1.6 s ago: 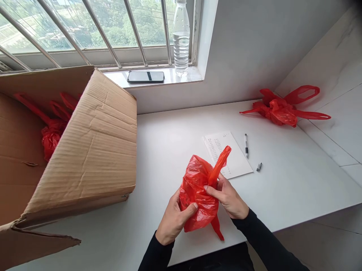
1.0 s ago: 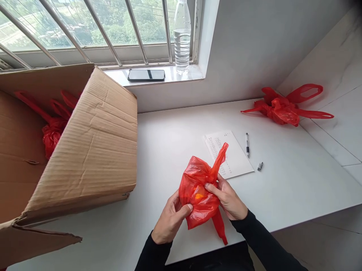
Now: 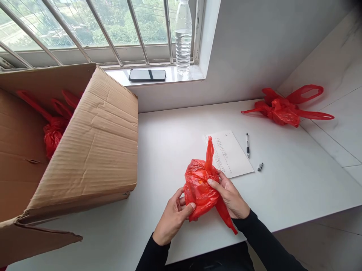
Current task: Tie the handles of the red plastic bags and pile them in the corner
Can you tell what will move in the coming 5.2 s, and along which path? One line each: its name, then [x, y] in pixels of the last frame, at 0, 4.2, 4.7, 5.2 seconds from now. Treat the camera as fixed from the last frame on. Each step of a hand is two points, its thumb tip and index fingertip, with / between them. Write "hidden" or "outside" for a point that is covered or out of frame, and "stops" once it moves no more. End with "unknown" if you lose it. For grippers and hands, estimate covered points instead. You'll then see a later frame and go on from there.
red plastic bag with knotted handles: [284, 112] [277, 104] [276, 110] [258, 126]
right hand: [211, 178]/[207, 169] [278, 107]/[295, 102] [316, 78]/[313, 82] outside/[343, 66]

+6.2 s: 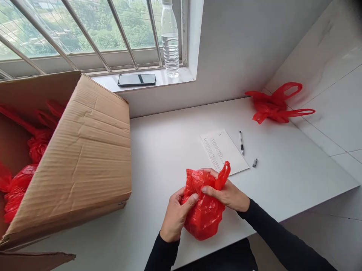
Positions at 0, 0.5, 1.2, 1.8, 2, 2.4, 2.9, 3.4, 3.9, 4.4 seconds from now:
red plastic bag with knotted handles: [203, 205] [206, 209] [204, 204] [200, 199] [202, 198] [202, 197] [199, 194] stops
left hand: [199, 197]/[200, 187] [203, 196]/[207, 190] [199, 194]/[200, 183] [199, 193]/[198, 184] [196, 191]/[199, 183] [197, 194]/[199, 187] [188, 190]/[196, 196] [192, 192]/[197, 190] [195, 195]/[195, 186] [197, 199]/[195, 186]
right hand: [203, 188]/[198, 178] [204, 179]/[203, 183] [204, 187]/[202, 176] [202, 190]/[199, 188] [204, 183]/[202, 184] [203, 186]/[198, 183] [202, 191]/[198, 190] [202, 201]/[198, 194] [204, 201]/[198, 194] [205, 201]/[199, 190]

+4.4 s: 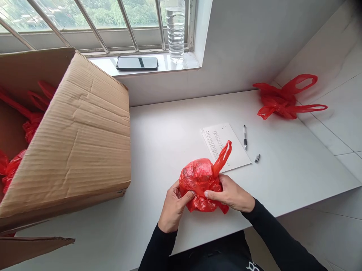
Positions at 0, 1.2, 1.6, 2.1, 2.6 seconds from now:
red plastic bag with knotted handles: [200, 185] [200, 178] [198, 177] [199, 175] [198, 183]
left hand: [196, 190]/[195, 178] [196, 192]/[193, 172] [199, 195]/[192, 171] [198, 193]/[198, 189] [187, 187]/[189, 175]
right hand: [204, 193]/[199, 182] [208, 177]/[203, 169] [204, 186]/[200, 172] [204, 182]/[200, 168] [195, 208]/[188, 179]

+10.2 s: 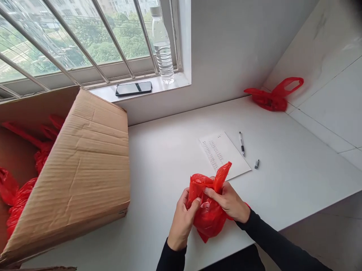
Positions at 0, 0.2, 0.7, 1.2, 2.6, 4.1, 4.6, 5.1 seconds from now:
red plastic bag with long knotted handles: [208, 207] [205, 208] [202, 208] [203, 212] [201, 211] [201, 200] [198, 203] [196, 200]
left hand: [201, 196]/[202, 189] [201, 194]/[202, 189] [200, 194]/[201, 191] [201, 197]/[200, 200] [198, 196]/[199, 194] [196, 200]/[192, 180] [194, 195]/[191, 184] [186, 190]/[192, 184]
right hand: [204, 189]/[203, 195] [204, 188]/[198, 179] [203, 183]/[201, 177] [204, 180]/[203, 177] [201, 181]/[200, 176] [201, 191]/[199, 176] [201, 194]/[197, 178] [201, 204]/[195, 180]

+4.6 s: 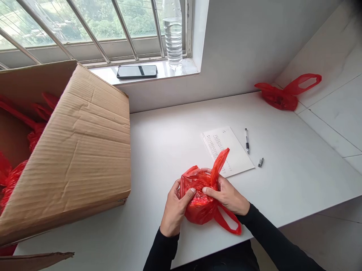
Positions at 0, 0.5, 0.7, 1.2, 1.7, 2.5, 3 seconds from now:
red plastic bag with long knotted handles: [199, 196] [197, 193] [199, 190] [199, 189] [199, 183] [197, 181] [197, 180]
left hand: [196, 188]/[193, 176] [188, 182]/[193, 176] [197, 189]/[195, 173] [198, 192]/[195, 179] [201, 196]/[190, 174] [194, 187]/[193, 181] [193, 186]/[195, 183]
right hand: [204, 187]/[200, 171] [204, 197]/[198, 173] [205, 187]/[202, 169] [204, 187]/[203, 166] [205, 195]/[202, 171] [204, 192]/[203, 164] [211, 174]/[207, 164]

